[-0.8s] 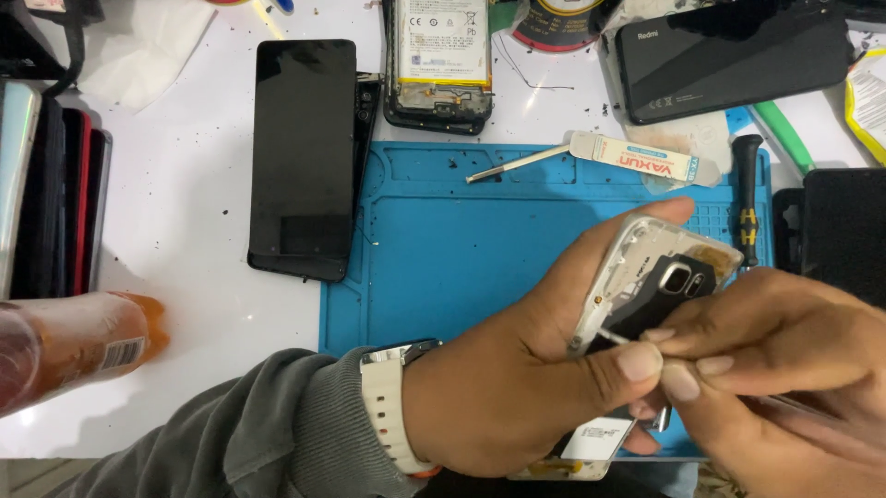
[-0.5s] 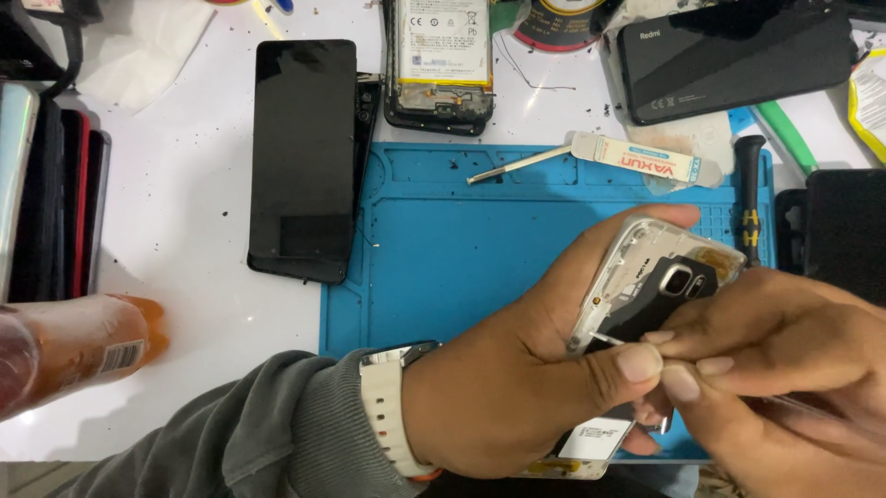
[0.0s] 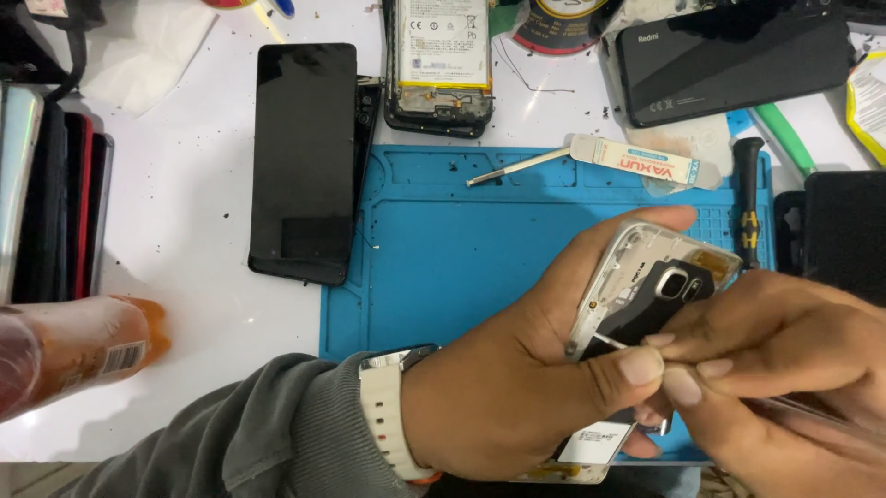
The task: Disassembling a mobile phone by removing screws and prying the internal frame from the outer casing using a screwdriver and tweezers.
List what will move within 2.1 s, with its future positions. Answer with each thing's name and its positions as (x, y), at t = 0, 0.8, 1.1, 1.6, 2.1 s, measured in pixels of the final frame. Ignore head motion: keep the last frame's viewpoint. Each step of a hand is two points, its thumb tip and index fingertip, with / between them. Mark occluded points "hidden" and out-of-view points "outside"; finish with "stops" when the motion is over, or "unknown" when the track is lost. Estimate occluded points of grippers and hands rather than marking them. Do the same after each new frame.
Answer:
silver phone with exposed back: (631, 343) (623, 338) (626, 345) (610, 337) (606, 326)
curved metal tweezers: (764, 397) (752, 371) (756, 385) (798, 354) (848, 326)
left hand: (652, 348)/(687, 215) (635, 322)/(679, 210) (643, 332)/(679, 210) (617, 260)/(640, 185) (573, 256)/(627, 223)
right hand: (665, 372)/(715, 375) (663, 340)/(709, 349) (664, 351)/(719, 351) (699, 316)/(756, 289) (770, 288)/(843, 226)

